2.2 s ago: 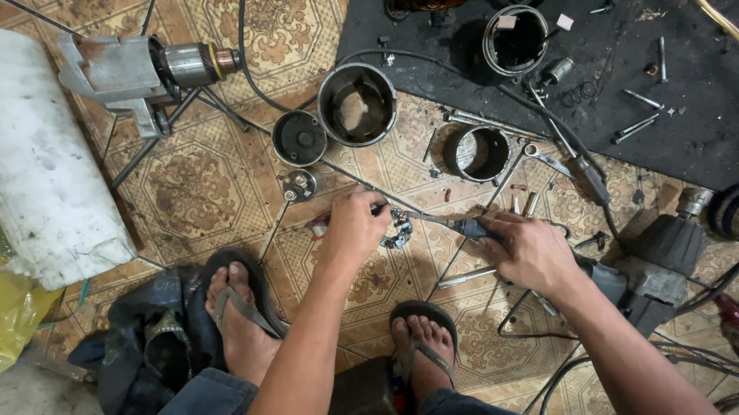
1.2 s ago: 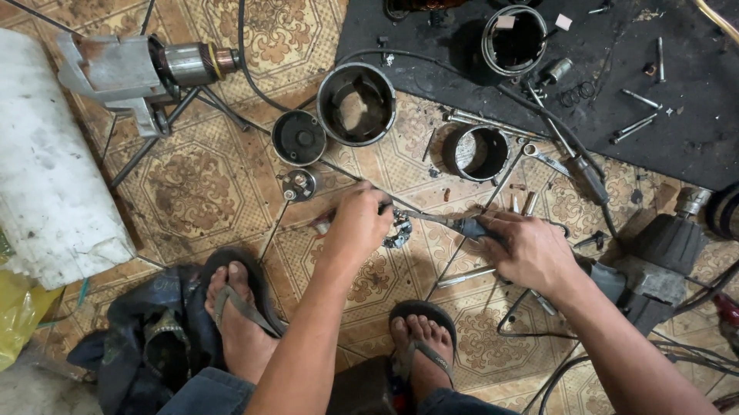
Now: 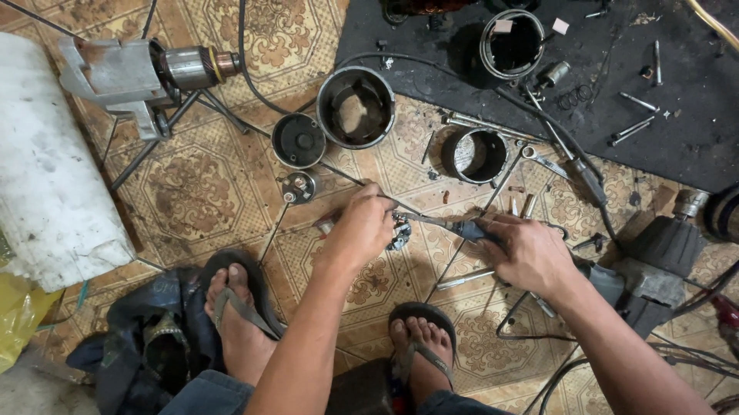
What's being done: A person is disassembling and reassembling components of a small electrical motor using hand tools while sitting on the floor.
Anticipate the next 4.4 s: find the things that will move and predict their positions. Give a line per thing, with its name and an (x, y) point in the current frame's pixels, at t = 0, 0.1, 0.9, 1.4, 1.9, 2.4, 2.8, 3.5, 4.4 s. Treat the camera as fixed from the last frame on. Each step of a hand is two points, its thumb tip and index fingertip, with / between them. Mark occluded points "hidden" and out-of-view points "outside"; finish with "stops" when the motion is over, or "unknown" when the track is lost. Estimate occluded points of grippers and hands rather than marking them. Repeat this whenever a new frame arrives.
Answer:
black-handled scissors: hidden hidden hidden (459, 285) (374, 306) (397, 274) (372, 282) (369, 269) (347, 266)
small spool of solder wire: (326, 227) (321, 232) (279, 274) stops
left hand: (387, 216)/(395, 212) (375, 212)/(381, 200) (481, 309)/(488, 281) (466, 314)/(454, 296) (371, 319)/(360, 321) (402, 309)/(367, 292) (342, 307)/(338, 289) (373, 297)/(338, 274) (355, 292)/(333, 263)
right hand: (482, 245)/(487, 244) (481, 246)/(486, 243) (493, 244)/(484, 225) stops

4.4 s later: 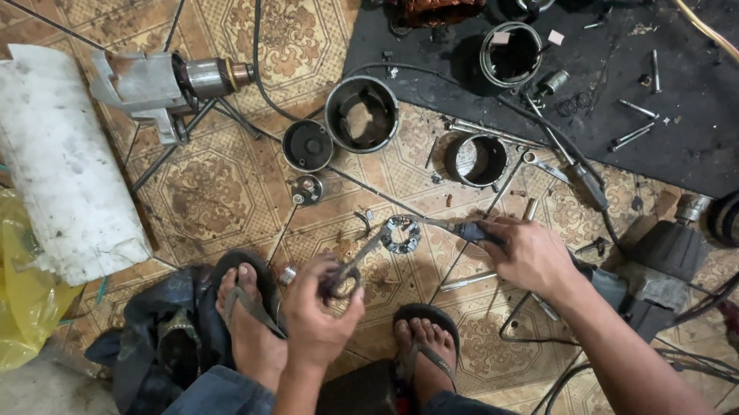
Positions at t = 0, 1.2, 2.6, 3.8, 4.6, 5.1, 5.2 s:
black-handled scissors: (352, 265) (371, 221) (388, 237) (397, 239) (389, 243) stops
left hand: (360, 291)/(340, 262) (388, 228)/(386, 215) (397, 236)/(404, 229) (405, 238)/(409, 228) (400, 242)/(404, 231) stops
right hand: (495, 245)/(483, 227) (484, 248)/(484, 243) (484, 247)/(491, 245) (487, 242)/(483, 233) (486, 242)/(483, 233) (489, 231)/(477, 220) (488, 232)/(476, 216)

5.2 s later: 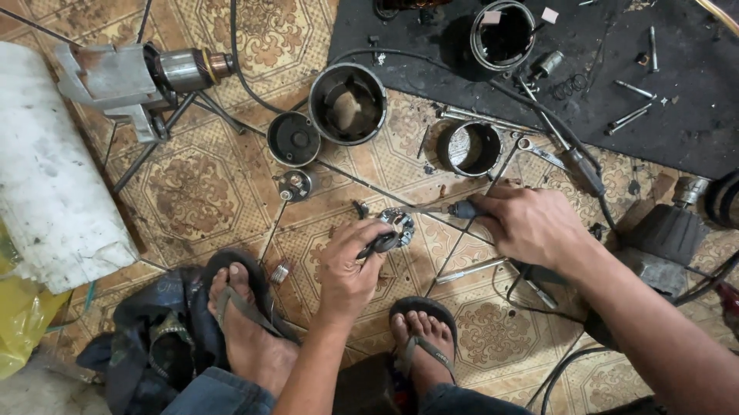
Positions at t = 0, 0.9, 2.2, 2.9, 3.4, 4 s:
black-handled scissors: (382, 241) (386, 240) (385, 238) (385, 235) (385, 243) (352, 243)
left hand: (391, 238)/(393, 230) (392, 242)/(396, 233) (394, 236)/(397, 228) (396, 237)/(400, 226) (396, 241)/(399, 231) (367, 244)/(359, 227)
right hand: (482, 223)/(470, 207) (483, 219)/(477, 212) (488, 233)/(482, 223) (491, 230)/(484, 222) (489, 237)/(478, 224) (489, 239)/(479, 227)

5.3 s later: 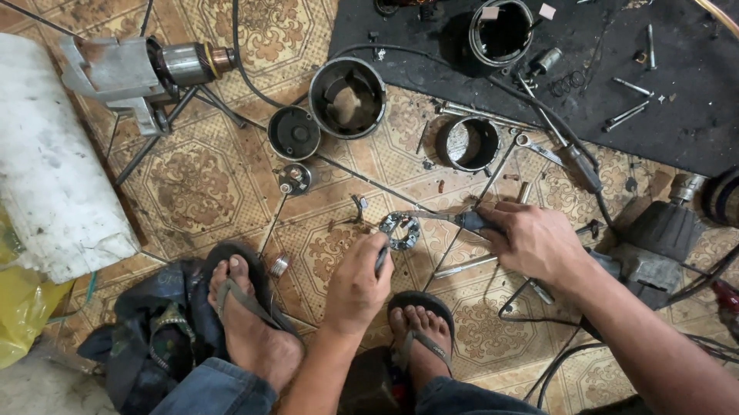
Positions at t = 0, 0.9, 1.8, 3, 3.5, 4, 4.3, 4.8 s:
black-handled scissors: (383, 248) (401, 245) (402, 242) stops
left hand: (389, 249)/(391, 238) (398, 248)/(401, 236) (399, 248)/(403, 231) stops
right hand: (489, 236)/(480, 223) (488, 229)/(482, 218) (488, 218)/(478, 214) (489, 226)/(491, 221) (488, 230)/(487, 223) (485, 233)/(482, 223) stops

